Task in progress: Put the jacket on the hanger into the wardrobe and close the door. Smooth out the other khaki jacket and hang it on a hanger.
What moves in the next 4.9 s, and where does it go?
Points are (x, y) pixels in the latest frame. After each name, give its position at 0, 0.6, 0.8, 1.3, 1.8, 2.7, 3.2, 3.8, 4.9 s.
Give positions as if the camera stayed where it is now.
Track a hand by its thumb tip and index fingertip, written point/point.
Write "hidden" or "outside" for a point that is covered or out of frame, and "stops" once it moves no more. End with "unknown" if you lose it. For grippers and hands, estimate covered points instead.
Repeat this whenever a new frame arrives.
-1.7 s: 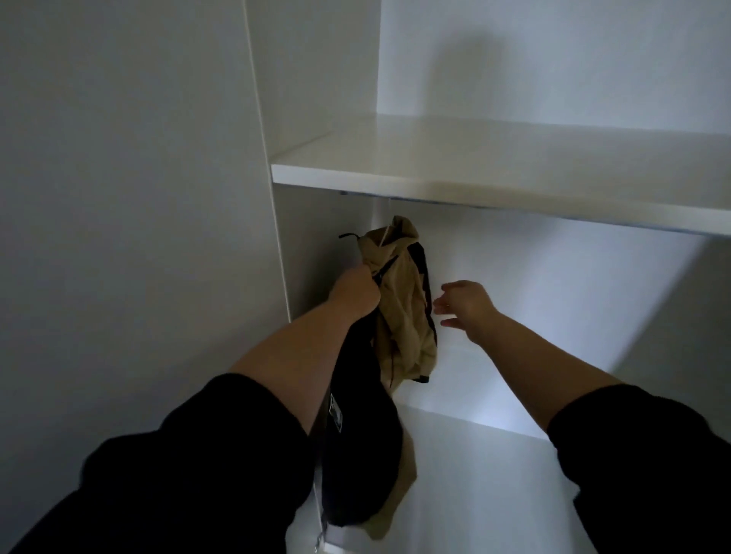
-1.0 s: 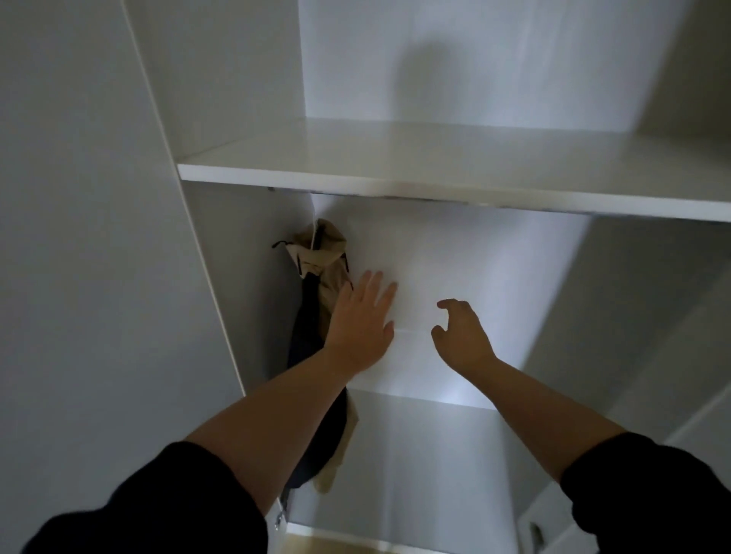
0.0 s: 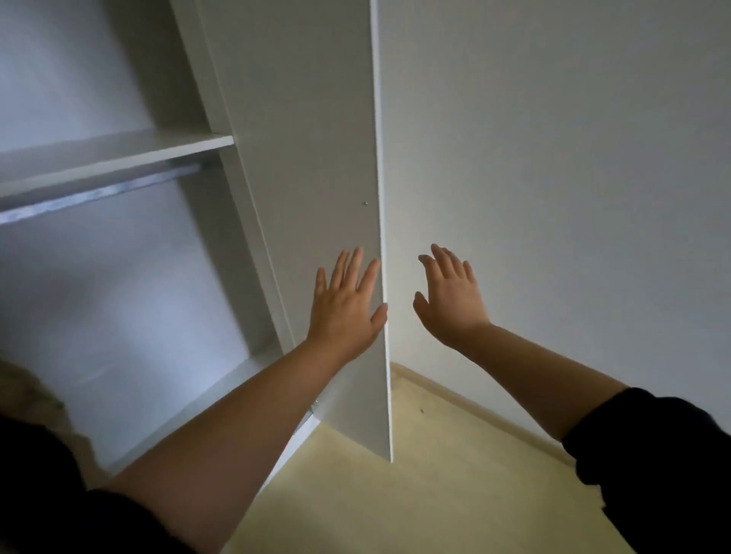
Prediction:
left hand: (384, 299)/(372, 255) outside outside outside outside outside outside outside outside
right hand: (417, 288)/(423, 250) outside outside outside outside outside outside outside outside

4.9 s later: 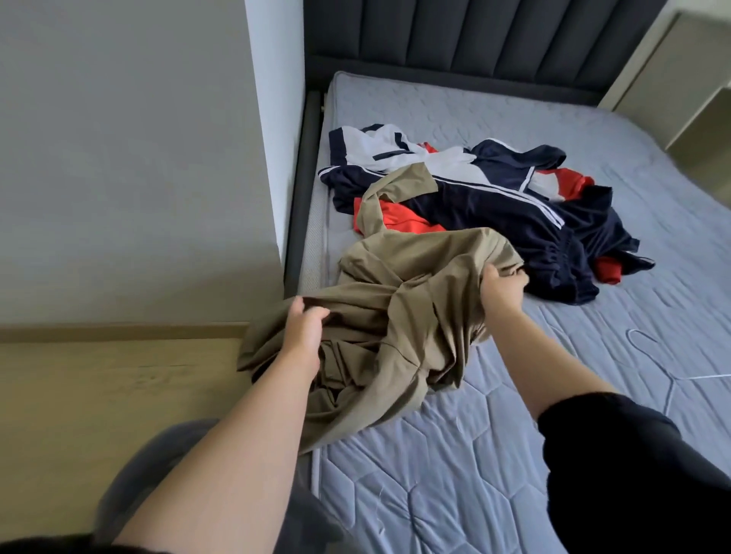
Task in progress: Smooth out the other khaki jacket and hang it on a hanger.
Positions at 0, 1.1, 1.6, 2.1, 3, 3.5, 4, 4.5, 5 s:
khaki zip jacket: (394, 326) (386, 323) (394, 315) (396, 334) (392, 296) (404, 314) (315, 266) outside hidden
left hand: (325, 313)/(310, 300) (323, 292)/(330, 283) (324, 336)/(318, 328) (303, 298)/(303, 270) (314, 334)/(319, 299) (328, 300)/(335, 310) (147, 146)/(167, 155) outside unknown
right hand: (491, 266)/(515, 273) (436, 307)/(462, 260) (475, 296)/(485, 277) (398, 284)/(387, 288) (393, 318)/(388, 324) (367, 270)/(373, 288) (241, 124)/(240, 143) unknown

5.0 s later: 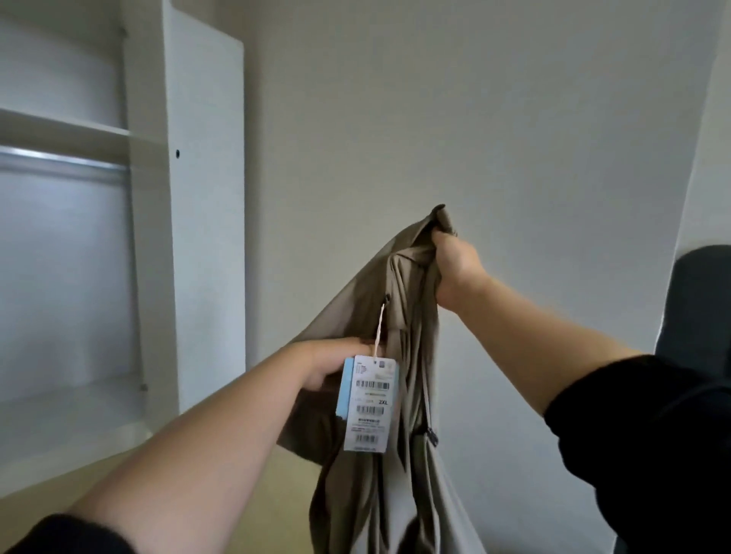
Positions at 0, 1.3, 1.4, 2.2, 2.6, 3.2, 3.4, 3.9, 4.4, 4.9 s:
khaki zip jacket: (388, 417) (424, 496) (420, 499) (392, 497) (414, 513) (425, 518) (435, 519) (450, 525) (452, 504) (469, 481)
left hand: (386, 357)/(380, 369) (415, 311)/(403, 331) (421, 301)/(411, 323) (455, 350)/(437, 335) (390, 354)/(406, 332) (361, 358)/(365, 367) (369, 341)/(375, 358) (370, 339)/(383, 342) (386, 335)/(393, 344) (420, 292)/(412, 303)
right hand: (425, 236)/(417, 238) (524, 325)/(525, 329) (513, 343)/(507, 343) (479, 339)/(477, 337) (509, 335)/(490, 327) (562, 343)/(547, 340) (566, 367)/(562, 374) (506, 371)/(509, 384) (548, 352)/(532, 365) (589, 321)/(574, 325)

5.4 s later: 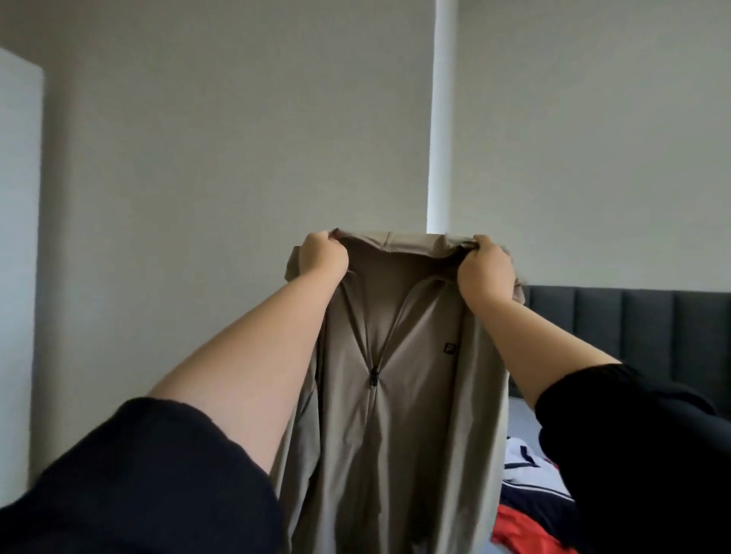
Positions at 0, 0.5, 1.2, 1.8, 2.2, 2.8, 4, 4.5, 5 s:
khaki zip jacket: (400, 417) (514, 456) outside outside outside stops
left hand: (327, 237)/(333, 238) (440, 283)/(444, 282) (516, 485)/(493, 445) outside outside outside outside outside outside/(467, 537)
right hand: (484, 256)/(475, 242) (606, 293)/(601, 274) (560, 488)/(567, 456) outside outside outside outside outside outside

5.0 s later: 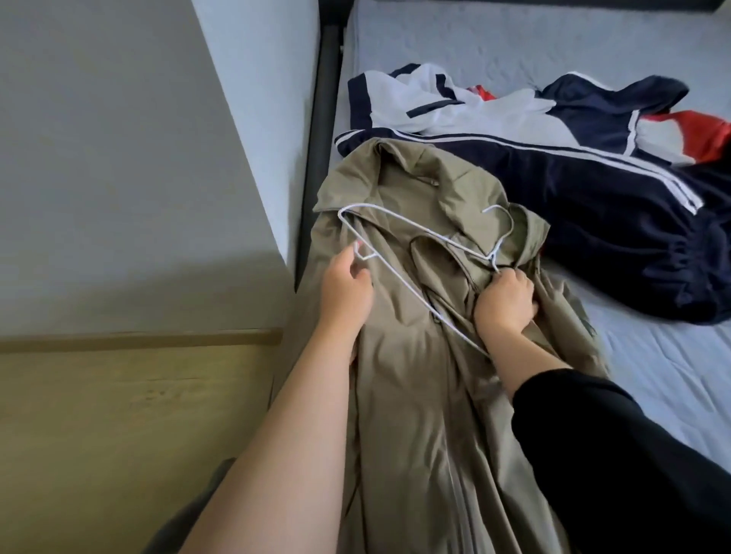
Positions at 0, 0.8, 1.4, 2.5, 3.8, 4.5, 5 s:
khaki zip jacket: (428, 366) (435, 341) (443, 356) (463, 439) (466, 471) (462, 475) (454, 437)
white wire hanger: (445, 274) (447, 283) (442, 278) (523, 258) (456, 273) (361, 264) (363, 272)
left hand: (356, 271)/(358, 241) (342, 247)/(347, 208) (341, 225)/(350, 210) (237, 268)/(292, 239) (383, 317)/(363, 296) (284, 300)/(280, 331) (280, 305)/(282, 330)
right hand: (504, 280)/(499, 279) (500, 284)/(497, 285) (497, 264)/(500, 274) (591, 203)/(579, 238) (408, 231)/(454, 269) (459, 337)/(446, 370) (536, 245)/(534, 238)

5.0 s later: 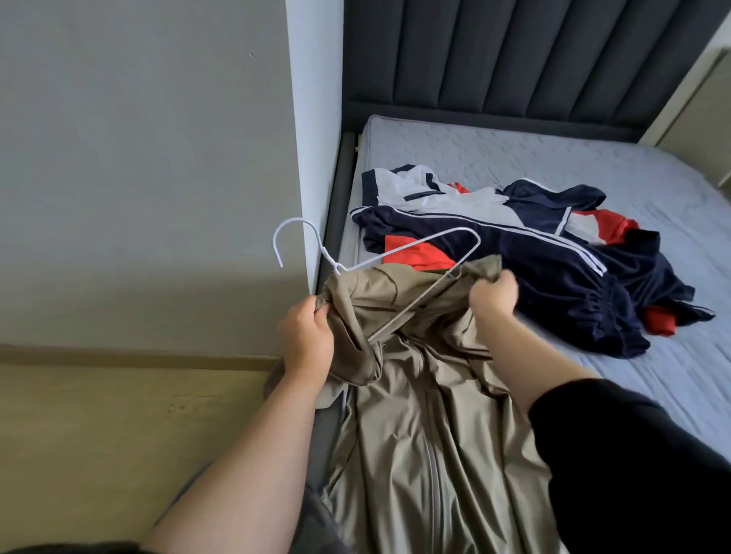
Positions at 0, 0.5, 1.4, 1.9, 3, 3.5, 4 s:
khaki zip jacket: (428, 411) (436, 407) (442, 416) (434, 425) (292, 283) outside outside
white wire hanger: (371, 288) (373, 297) (384, 311) (368, 302) outside hidden hidden
left hand: (317, 306)/(318, 320) (315, 314)/(321, 322) (335, 319)/(340, 328) (339, 320)/(349, 327) outside unknown
right hand: (482, 282)/(482, 278) (521, 251)/(512, 259) (536, 276)/(530, 274) (386, 290)/(381, 288) outside unknown

